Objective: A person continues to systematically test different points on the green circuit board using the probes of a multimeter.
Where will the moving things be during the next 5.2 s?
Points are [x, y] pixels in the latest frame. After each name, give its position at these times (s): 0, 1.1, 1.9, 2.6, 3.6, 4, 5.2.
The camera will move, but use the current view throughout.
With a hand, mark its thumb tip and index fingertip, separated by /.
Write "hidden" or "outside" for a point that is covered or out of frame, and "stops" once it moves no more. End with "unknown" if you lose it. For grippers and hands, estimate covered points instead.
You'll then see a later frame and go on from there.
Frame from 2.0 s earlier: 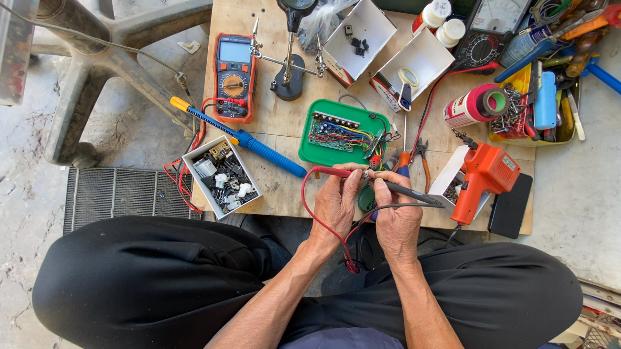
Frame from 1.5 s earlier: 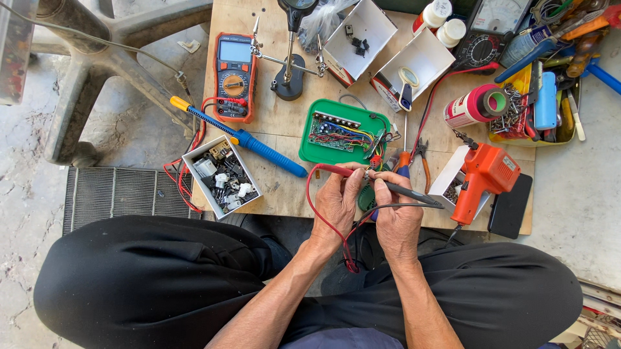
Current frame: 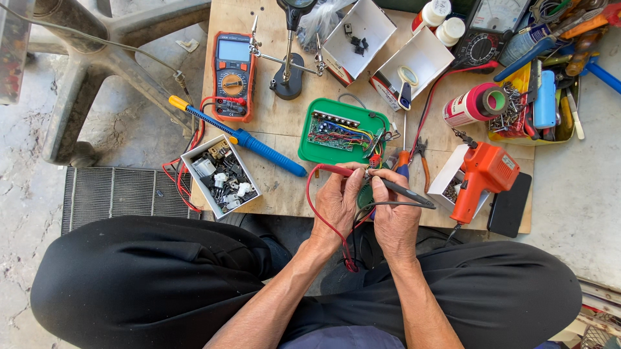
red multimeter probe: [338, 170] [333, 167] [335, 168] [336, 170] [324, 168] [279, 178] [311, 167]
black multimeter probe: [403, 191] [406, 192] [401, 192] [399, 186] [401, 184] [337, 201] [326, 215]
green circuit board with wires and connectors: [336, 133] [335, 132] [335, 132] [335, 133] [344, 133] [351, 139] [344, 130]
left hand: [360, 170]/[362, 163] [357, 169]/[358, 163] [358, 168]/[359, 162] [358, 169]/[361, 164] [338, 164]/[351, 161] [293, 166]/[292, 157] [375, 156]/[371, 150]
right hand: [379, 176]/[375, 172] [381, 179]/[374, 177] [375, 180]/[372, 175] [374, 177]/[371, 172] [383, 183]/[371, 177] [351, 207]/[343, 190] [337, 220]/[328, 211]

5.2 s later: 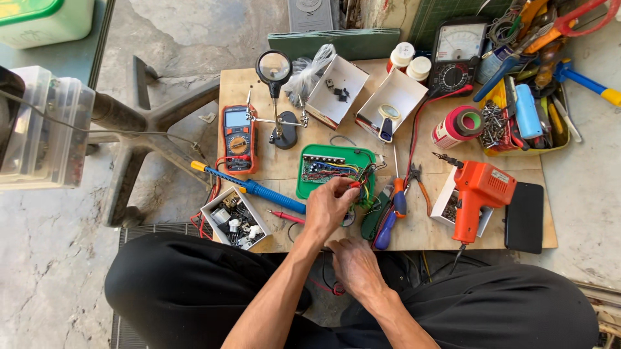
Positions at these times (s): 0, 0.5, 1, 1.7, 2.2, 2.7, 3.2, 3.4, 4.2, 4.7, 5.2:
red multimeter probe: [288, 217] [288, 217] [288, 217] [368, 234] [410, 227] [389, 228] [384, 227] [382, 227] [380, 226] [361, 210] [357, 208]
black multimeter probe: [328, 249] hidden hidden [415, 249] [481, 235] [453, 231] [441, 227] [439, 226] [430, 225] [369, 199] [379, 196]
green circuit board with wires and connectors: [328, 171] [315, 165] [305, 162] [321, 172] [323, 169] [322, 171] [322, 171] [321, 171] [319, 170] [321, 174] [321, 176]
left hand: [357, 190]/[354, 184] [354, 183]/[352, 176] [357, 179]/[350, 177] [348, 208]/[341, 194] [352, 199]/[348, 200] [351, 206]/[349, 197] [345, 196]/[337, 202] [343, 198]/[341, 199] [346, 203]/[343, 200] [351, 213]/[354, 201] [352, 211]/[354, 198]
right hand: [338, 253]/[329, 245] [298, 243]/[300, 229] [294, 239]/[297, 230] [413, 254]/[422, 242] [464, 239]/[467, 232] [439, 237]/[439, 230] [430, 238]/[429, 229] [428, 238]/[428, 228] [421, 237]/[420, 229] [357, 202]/[367, 200] [374, 201]/[378, 198]

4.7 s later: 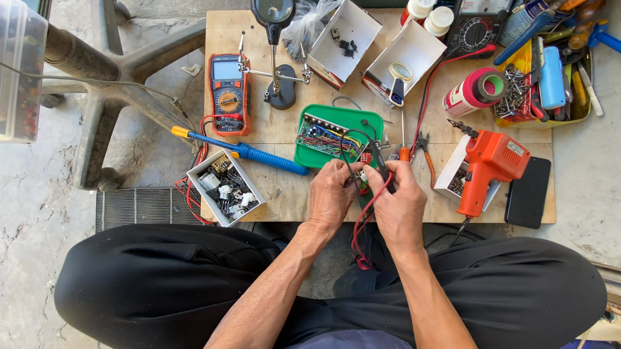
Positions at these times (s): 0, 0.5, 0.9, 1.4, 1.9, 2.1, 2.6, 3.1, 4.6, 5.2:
red multimeter probe: [380, 177] [378, 177] [409, 173] [354, 189] [326, 184] [351, 176] [343, 175] [334, 188] [309, 187] [303, 191]
black multimeter probe: [382, 167] [394, 163] [437, 198] [371, 216] [361, 233] [414, 208] [428, 198] [443, 189] [400, 182] [395, 191]
left hand: [357, 181]/[362, 168] [358, 180]/[361, 165] [362, 175]/[363, 166] [353, 185]/[354, 162] [351, 171]/[353, 159] [351, 173]/[352, 161] [340, 176]/[344, 159] [353, 176]/[355, 166] [337, 169]/[341, 162] [336, 171]/[341, 165]
right hand: [369, 169]/[380, 168] [387, 169]/[392, 166] [422, 200]/[426, 188] [358, 228]/[351, 201] [349, 237]/[347, 195] [412, 210]/[423, 199] [458, 187]/[466, 175] [461, 182]/[447, 187] [371, 169]/[371, 166] [367, 176]/[368, 172]

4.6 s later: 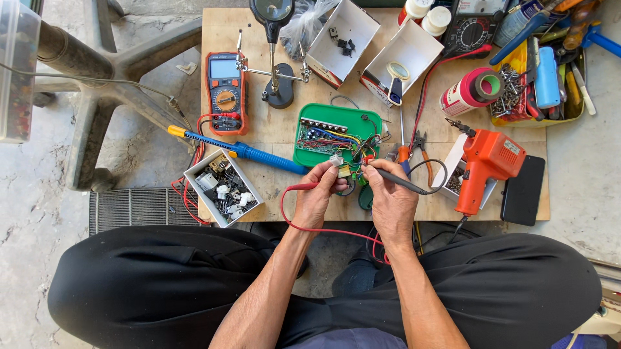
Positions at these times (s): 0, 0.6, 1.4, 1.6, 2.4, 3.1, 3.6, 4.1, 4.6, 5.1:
red multimeter probe: [307, 186] [301, 190] [304, 189] [303, 190] [304, 189] [302, 189] [297, 187] stops
black multimeter probe: [398, 180] [393, 189] [388, 192] [389, 194] [389, 184] [394, 171] [410, 160] stops
green circuit board with wires and connectors: [325, 139] [326, 139] [326, 139] [326, 138] [326, 140] [325, 140] [330, 127] [337, 121] stops
left hand: [334, 168]/[338, 161] [334, 170]/[339, 163] [338, 173]/[340, 166] [337, 172]/[339, 168] [340, 174]/[344, 165] [336, 173]/[340, 162] [324, 173]/[329, 163] [321, 175]/[326, 162] stops
right hand: [369, 167]/[369, 164] [365, 174]/[366, 170] [363, 176]/[362, 173] [366, 175]/[363, 169] [355, 183]/[371, 177] [369, 171]/[368, 173] [389, 157]/[385, 162] [397, 153]/[389, 158] stops

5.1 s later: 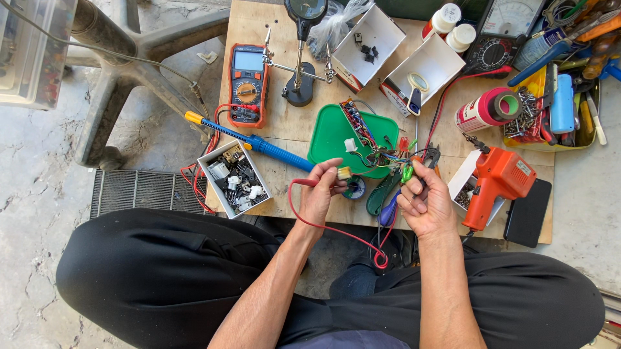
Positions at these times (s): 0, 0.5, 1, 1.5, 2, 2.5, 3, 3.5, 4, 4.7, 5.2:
red multimeter probe: [307, 182] [342, 182] [346, 192] [320, 189] [302, 186] [329, 191] [328, 191] [333, 192] [339, 191] [350, 191] [350, 186]
black multimeter probe: [427, 167] [406, 184] [432, 194] [437, 205] [420, 192] [389, 188] [422, 190] [419, 191] [413, 194] [407, 193] [414, 191]
green circuit board with wires and connectors: [358, 124] [343, 136] stops
left hand: [334, 171]/[339, 161] [367, 171]/[364, 154] [362, 181]/[365, 157] [341, 175]/[337, 155] [328, 150]/[340, 149] [362, 171]/[360, 161] [360, 170]/[369, 165] [367, 173]/[373, 166] [369, 174]/[373, 166] [374, 177]/[381, 174] [374, 174]/[380, 173]
right hand: [416, 161]/[405, 166] [385, 181]/[383, 178] [407, 187]/[405, 180] [409, 189]/[407, 179] [404, 175]/[405, 161] [375, 171]/[382, 154] [396, 173]/[389, 168] [395, 175]/[391, 172] [392, 179]/[389, 173] stops

